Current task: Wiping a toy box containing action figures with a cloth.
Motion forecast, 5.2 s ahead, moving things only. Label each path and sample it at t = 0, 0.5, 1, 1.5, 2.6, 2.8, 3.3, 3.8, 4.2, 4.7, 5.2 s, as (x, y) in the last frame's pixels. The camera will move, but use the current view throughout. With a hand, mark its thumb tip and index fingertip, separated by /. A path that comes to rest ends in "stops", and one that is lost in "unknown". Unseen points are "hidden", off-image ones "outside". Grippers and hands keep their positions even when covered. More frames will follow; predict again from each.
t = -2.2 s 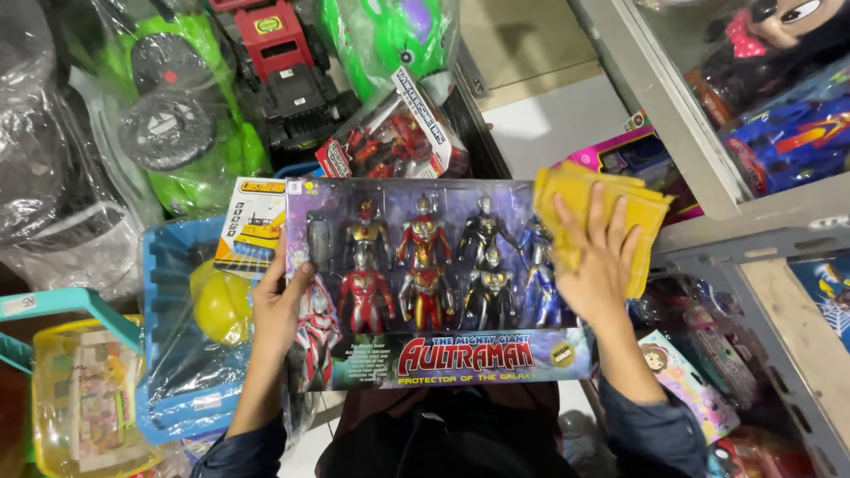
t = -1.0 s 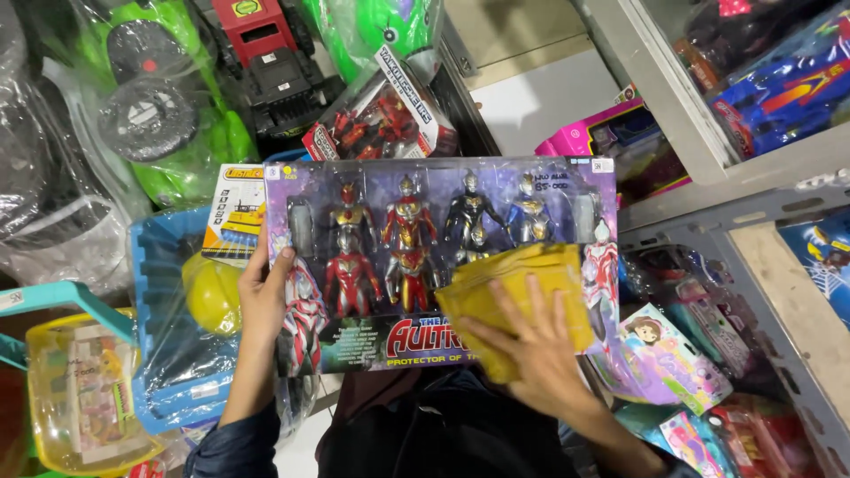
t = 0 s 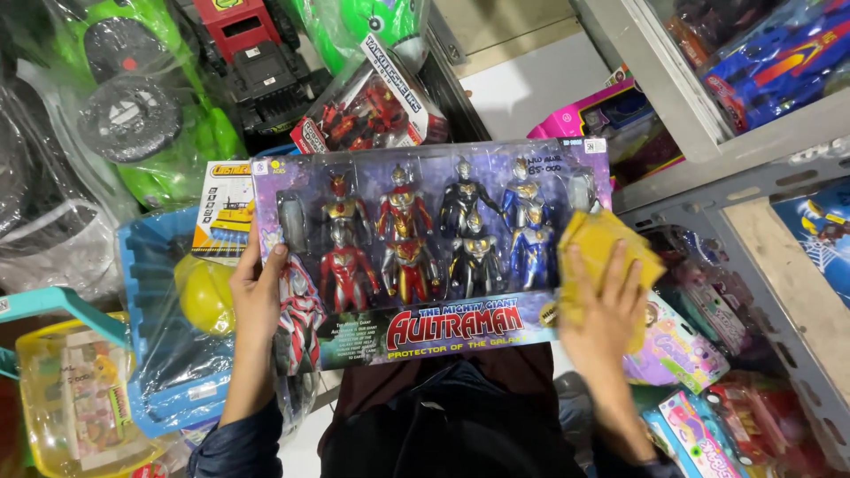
purple Aultraman action figure box: (436, 256) (437, 258) (437, 258) (439, 253) (441, 253) (440, 256) (442, 256) (452, 254) stops
folded yellow cloth: (608, 276) (593, 222) (504, 211) (451, 232) (402, 179) (354, 210) (334, 169) (334, 240) (363, 242) (413, 218) (432, 246)
left hand: (284, 251)/(260, 218) (287, 250)/(262, 215) (284, 252)/(260, 216) (283, 252)/(257, 216) (281, 252)/(262, 222) (269, 253)/(263, 224) (266, 251)/(272, 223) (243, 252)/(285, 241) (267, 246)/(280, 223) (293, 248)/(277, 220) (320, 264)/(281, 218)
right hand: (553, 310)/(558, 261) (544, 254)/(542, 204) (484, 248)/(462, 203) (467, 281)/(415, 249) (383, 239)/(335, 197) (376, 267)/(302, 236) (315, 224)/(267, 184) (360, 298)/(277, 280) (380, 302)/(307, 273) (396, 288)/(349, 252) (410, 307)/(372, 268)

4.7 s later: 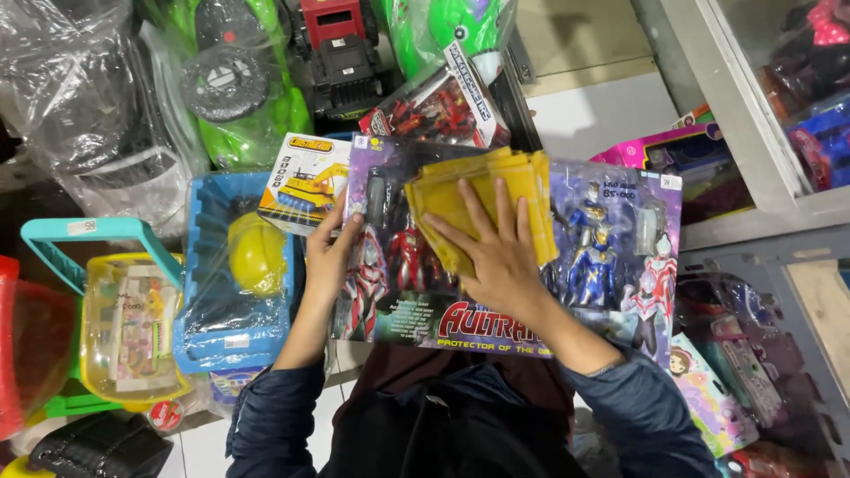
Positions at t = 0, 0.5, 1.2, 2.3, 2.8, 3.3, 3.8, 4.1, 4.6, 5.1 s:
folded yellow cloth: (483, 210) (498, 238) (642, 243) (599, 258) (640, 300) (671, 325) (537, 348) (640, 315) (458, 289) (386, 295)
left hand: (360, 219)/(349, 190) (382, 238)/(354, 188) (379, 236)/(354, 190) (379, 235)/(358, 190) (376, 236)/(353, 191) (375, 238)/(354, 196) (371, 234)/(346, 192) (367, 234)/(345, 194) (351, 226)/(340, 192) (303, 215)/(340, 192)
right hand: (451, 274)/(418, 229) (463, 294)/(438, 248) (571, 287)/(570, 229) (568, 292)/(554, 249) (590, 329)/(590, 284) (607, 346)/(625, 302) (521, 367)/(525, 323) (566, 334)/(580, 289) (445, 348)/(402, 306) (403, 351)/(345, 328)

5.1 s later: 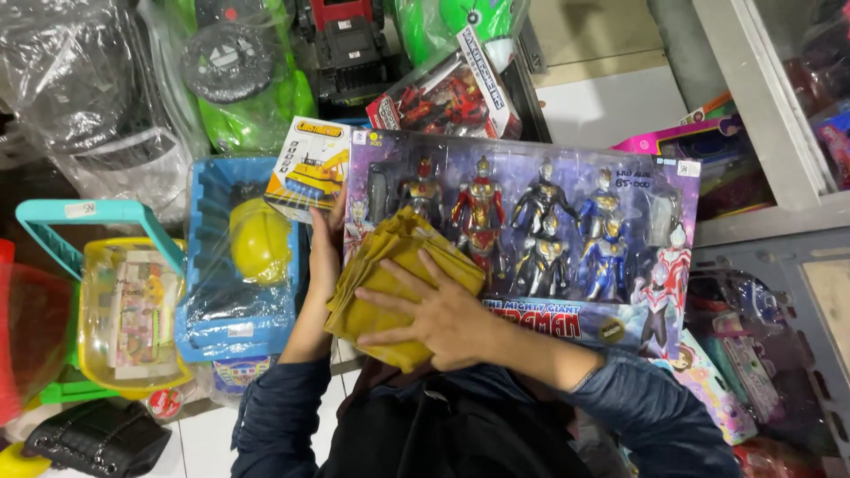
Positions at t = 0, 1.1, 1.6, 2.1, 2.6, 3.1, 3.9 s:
purple Aultraman action figure box: (515, 247) (515, 235) (508, 238) (507, 237) (482, 236) (425, 215) (445, 160)
folded yellow cloth: (401, 288) (573, 159) (670, 203) (633, 318) (686, 297) (706, 128) (689, 160)
left hand: (316, 205)/(353, 182) (378, 230)/(353, 178) (376, 226)/(353, 176) (375, 224)/(355, 172) (338, 237)/(316, 194) (286, 231)/(260, 192) (295, 193)/(267, 155)
right hand: (416, 344)/(359, 321) (553, 214)/(524, 176) (621, 245)/(624, 198) (590, 363)/(584, 313) (686, 301)/(668, 295) (688, 167)/(720, 121) (632, 200)/(635, 179)

